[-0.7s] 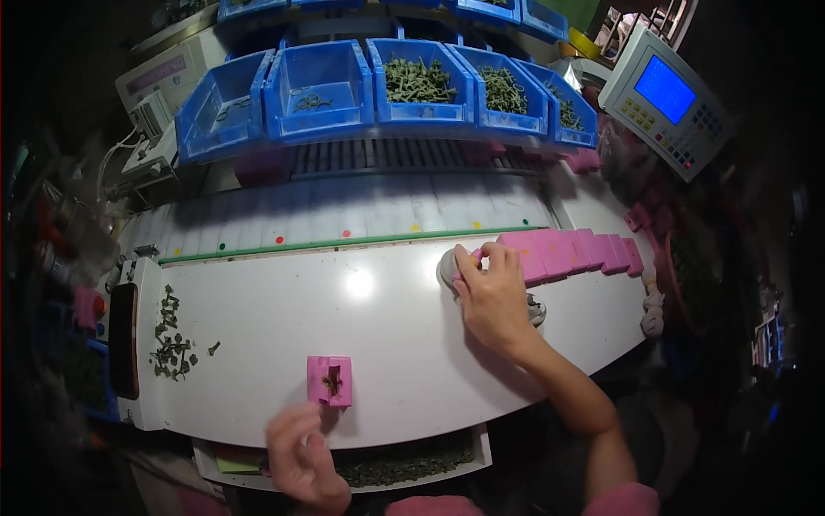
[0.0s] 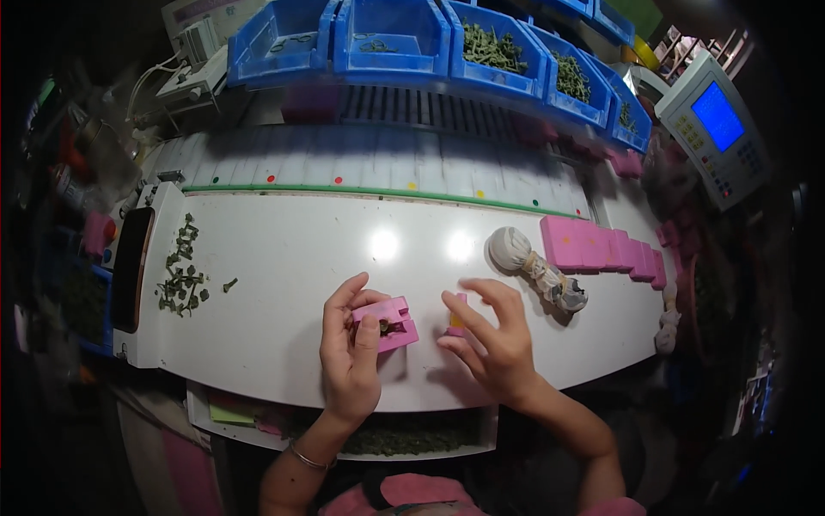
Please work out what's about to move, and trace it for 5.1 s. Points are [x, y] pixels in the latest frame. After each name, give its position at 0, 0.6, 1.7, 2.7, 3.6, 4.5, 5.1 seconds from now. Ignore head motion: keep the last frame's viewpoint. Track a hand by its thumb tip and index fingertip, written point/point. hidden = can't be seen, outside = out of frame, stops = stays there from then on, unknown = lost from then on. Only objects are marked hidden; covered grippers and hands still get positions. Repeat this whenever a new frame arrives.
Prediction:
pink rubber mold block: [384, 325] [383, 320] [393, 320] [394, 326] [407, 361] [380, 349] [423, 358]
small pink and yellow mold insert: [458, 316] [394, 331] hidden [440, 359] [374, 373] hidden hidden
tied white cloth powder pouch: [536, 270] [536, 270] [428, 330] [491, 312] [505, 327] stops
left hand: [370, 317]/[362, 278] [406, 350]/[378, 311] [418, 392]/[383, 286] [408, 352]/[405, 293] [402, 370]/[394, 313] [404, 357]/[375, 312] [418, 382]/[406, 338]
right hand: [447, 338]/[445, 304] [396, 301]/[399, 283] [459, 343]/[412, 309] [496, 356]/[467, 321] [394, 413]/[387, 292] [387, 379]/[384, 308] [445, 375]/[440, 327]

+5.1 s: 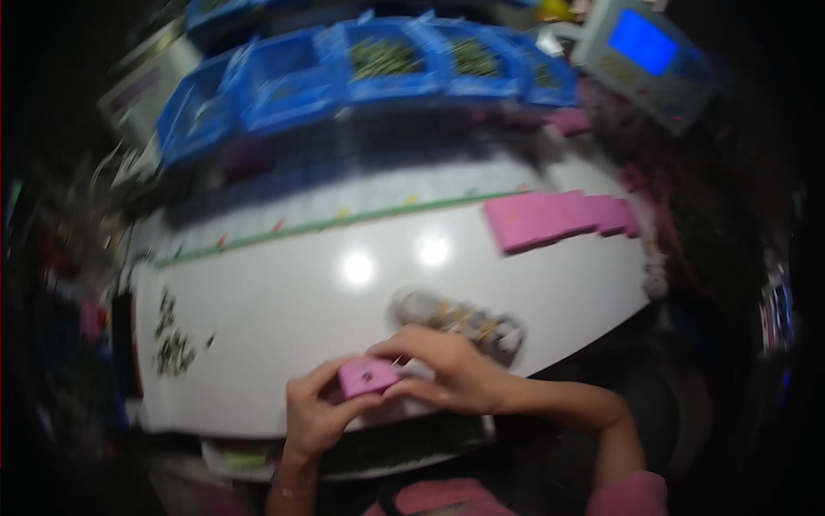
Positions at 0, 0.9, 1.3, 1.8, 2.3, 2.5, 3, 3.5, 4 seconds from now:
pink rubber mold block: [369, 377] [364, 348] [346, 341] [324, 332] [302, 323] [293, 322] [139, 256] [150, 218] [142, 225]
left hand: [380, 398]/[359, 360] [368, 380]/[359, 354] [334, 371]/[340, 340] [283, 351]/[311, 327] [249, 339]/[295, 321] [241, 333]/[287, 320] [141, 258]/[146, 248] [158, 219]/[142, 220] [268, 150]/[246, 140]
right hand: [395, 388]/[377, 345] [647, 110]/[657, 83] [632, 122]/[638, 92] [623, 131]/[627, 109] [659, 117]/[659, 116] [662, 118]/[661, 119] [679, 130]/[673, 127] [636, 153]/[643, 143] [489, 210]/[472, 190]

